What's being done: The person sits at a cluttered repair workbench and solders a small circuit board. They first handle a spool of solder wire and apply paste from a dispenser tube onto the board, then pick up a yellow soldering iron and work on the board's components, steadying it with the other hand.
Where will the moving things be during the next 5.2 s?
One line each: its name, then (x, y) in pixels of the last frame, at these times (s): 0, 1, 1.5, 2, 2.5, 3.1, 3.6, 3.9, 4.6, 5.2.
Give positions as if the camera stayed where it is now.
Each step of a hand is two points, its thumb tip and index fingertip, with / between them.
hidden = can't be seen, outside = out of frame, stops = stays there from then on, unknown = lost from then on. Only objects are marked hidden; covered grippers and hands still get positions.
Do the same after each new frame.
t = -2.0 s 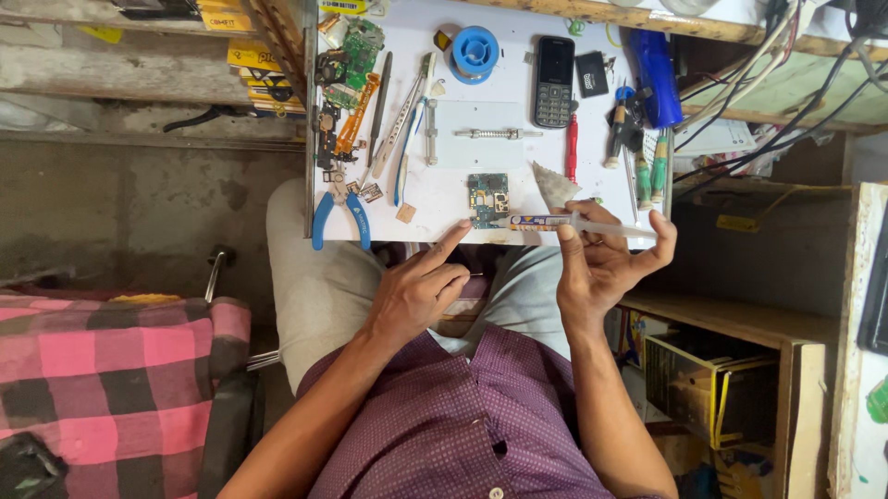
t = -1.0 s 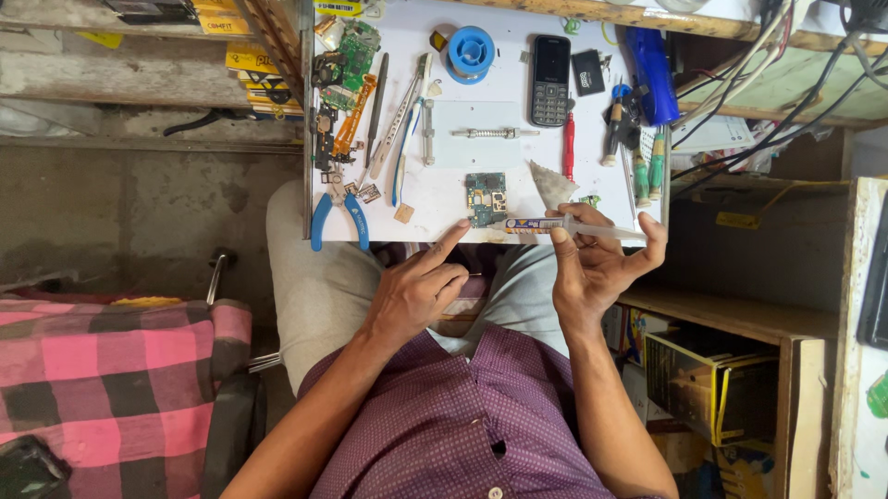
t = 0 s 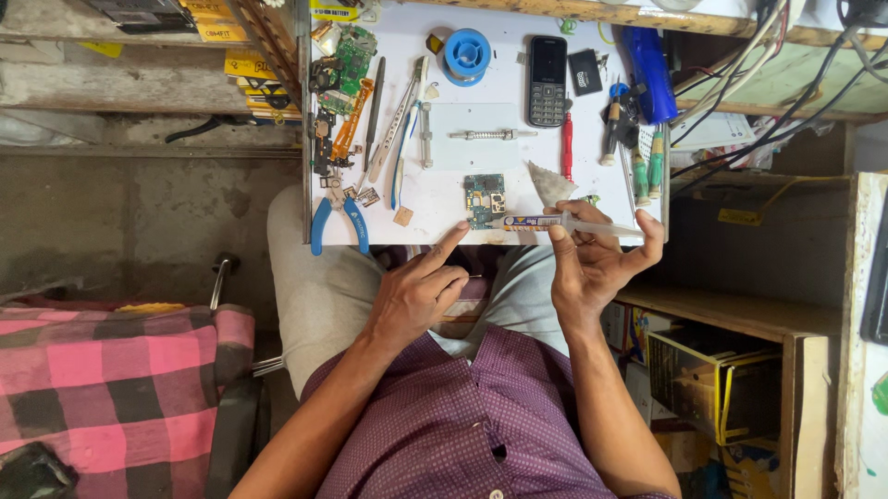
flux paste syringe with blue label: (556, 222) (554, 214) (553, 211) (554, 210) (567, 215) (642, 221) (605, 187) (594, 180) (591, 189) (591, 189)
left hand: (463, 282)/(457, 278) (463, 281)/(457, 279) (462, 280)/(457, 278) (462, 281)/(456, 279) (458, 281)/(454, 278) (462, 293)/(458, 284) (456, 292)/(454, 284) (458, 294)/(456, 286) (461, 286)/(461, 283) (466, 297)/(466, 298)
right hand: (554, 225)/(628, 214) (554, 218)/(629, 206) (553, 216)/(627, 204) (554, 216)/(629, 206) (567, 218)/(653, 204) (631, 227)/(700, 225) (601, 226)/(594, 206) (604, 233)/(582, 208) (507, 289)/(503, 267) (484, 292)/(486, 293)

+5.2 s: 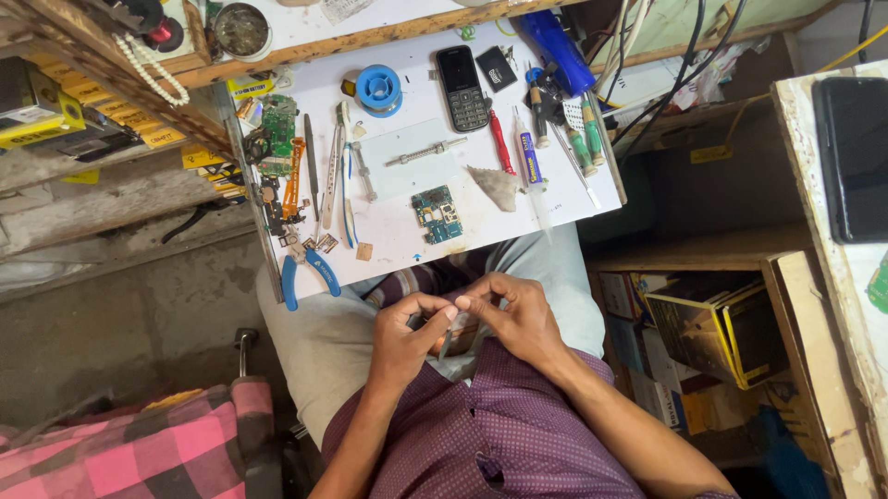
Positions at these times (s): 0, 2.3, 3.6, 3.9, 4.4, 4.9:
yellow soldering iron: hidden hidden outside (813, 159) (568, 119) (392, 23)
small spool of thin wire: (447, 330) (409, 277) stops
left hand: (450, 310)/(451, 311) (424, 247)/(423, 253) (425, 240)/(426, 240) stops

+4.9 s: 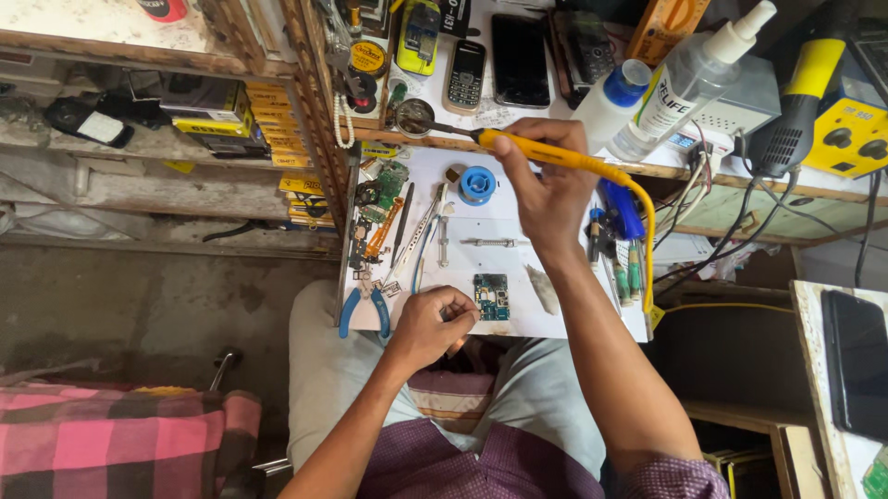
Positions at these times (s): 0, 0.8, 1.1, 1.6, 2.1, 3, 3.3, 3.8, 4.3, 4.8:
yellow soldering iron: (534, 150) (678, 263) (665, 318) (643, 345) (617, 358) (590, 356) (590, 355) (591, 356) (593, 358) (599, 358)
right hand: (501, 144)/(527, 135) (662, 258)/(683, 253) (662, 314)/(675, 308) (635, 339)/(656, 335) (595, 349)/(618, 346) (562, 348)/(582, 344) (563, 347)/(583, 343) (564, 348)/(586, 343) (565, 349)/(586, 345) (574, 349)/(597, 346)

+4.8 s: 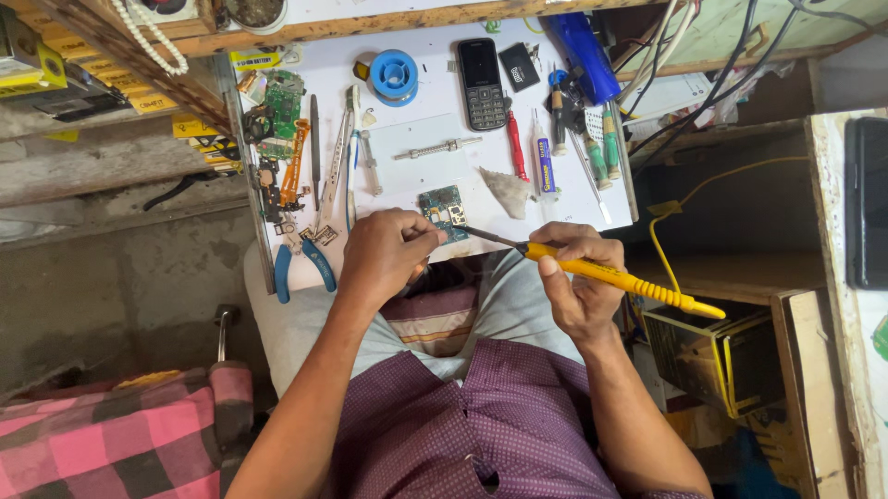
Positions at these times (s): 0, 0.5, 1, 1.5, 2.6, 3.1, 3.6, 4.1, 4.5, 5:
yellow soldering iron: (572, 263) (566, 263) (563, 266) (560, 267) (556, 263) (561, 269) (557, 264) (555, 264) (555, 265) (555, 272)
right hand: (543, 259)/(568, 250) (535, 260)/(558, 251) (532, 263)/(555, 254) (528, 262)/(551, 255) (526, 259)/(551, 250) (530, 262)/(558, 255) (526, 259)/(552, 250) (522, 257)/(546, 250) (522, 258)/(546, 251) (521, 267)/(546, 258)

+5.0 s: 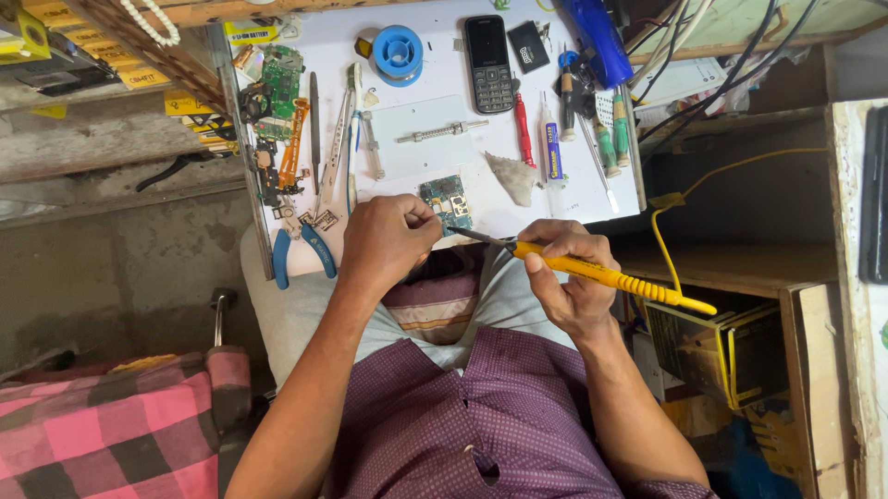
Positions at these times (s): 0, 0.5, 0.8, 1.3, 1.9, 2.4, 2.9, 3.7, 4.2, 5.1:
yellow soldering iron: (562, 262) (562, 261) (562, 259) (561, 256) (593, 259) (588, 256) (555, 262) (558, 251) (578, 246) (530, 249)
small spool of thin wire: hidden hidden hidden hidden hidden hidden hidden (411, 270) (400, 281) (463, 255)
left hand: (436, 223)/(432, 231) (436, 226)/(433, 232) (439, 222)/(433, 230) (438, 223)/(433, 231) (430, 218)/(422, 231) (426, 231)/(417, 229) (423, 233)/(419, 226) (418, 237)/(415, 228) (401, 240)/(410, 241) (447, 245)/(441, 224)
right hand: (527, 256)/(553, 247) (528, 255)/(553, 246) (528, 252)/(553, 243) (527, 250)/(552, 242) (562, 248)/(594, 242) (561, 248)/(589, 241) (523, 256)/(546, 247) (524, 246)/(549, 237) (548, 238)/(573, 230) (479, 283)/(513, 266)

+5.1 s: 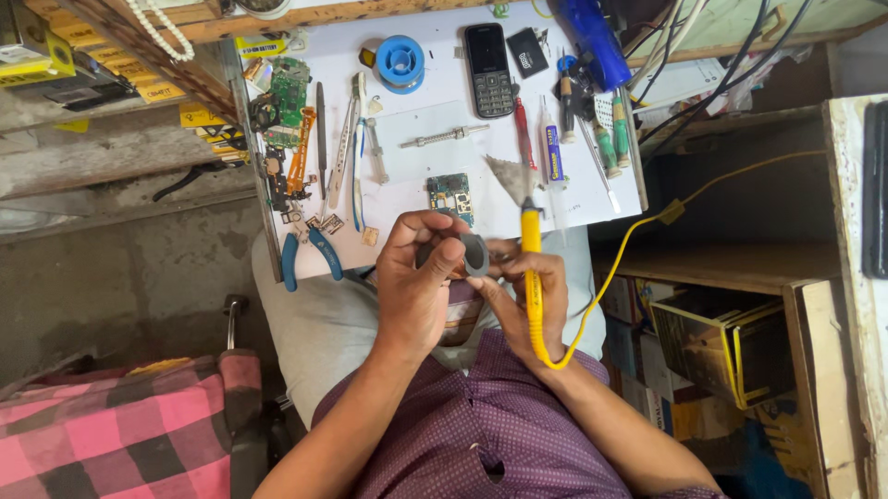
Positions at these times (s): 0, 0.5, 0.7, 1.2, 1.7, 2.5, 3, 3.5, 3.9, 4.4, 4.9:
yellow soldering iron: (531, 249) (519, 272) (532, 265) (553, 255) (535, 267) (624, 252) (585, 272) (565, 280) (567, 281) (561, 281) (555, 282)
small spool of thin wire: (465, 255) (454, 285) (451, 296) (441, 322) (438, 308) (433, 287) (441, 280) hidden hidden hidden hidden
left hand: (449, 245)/(443, 225) (473, 302)/(474, 270) (469, 294)/(470, 278) (453, 284)/(458, 272) (468, 295)/(470, 275) (434, 242)/(433, 242) (442, 235)/(441, 240) stops
right hand: (482, 283)/(515, 266) (491, 287)/(510, 283) (493, 286)/(518, 277) (491, 295)/(534, 274) (488, 291)/(515, 283) (585, 247)/(605, 232) (555, 269)/(585, 254) (528, 267)/(550, 256) (536, 267)/(557, 258) (529, 270)/(551, 260) (518, 270)/(538, 260)

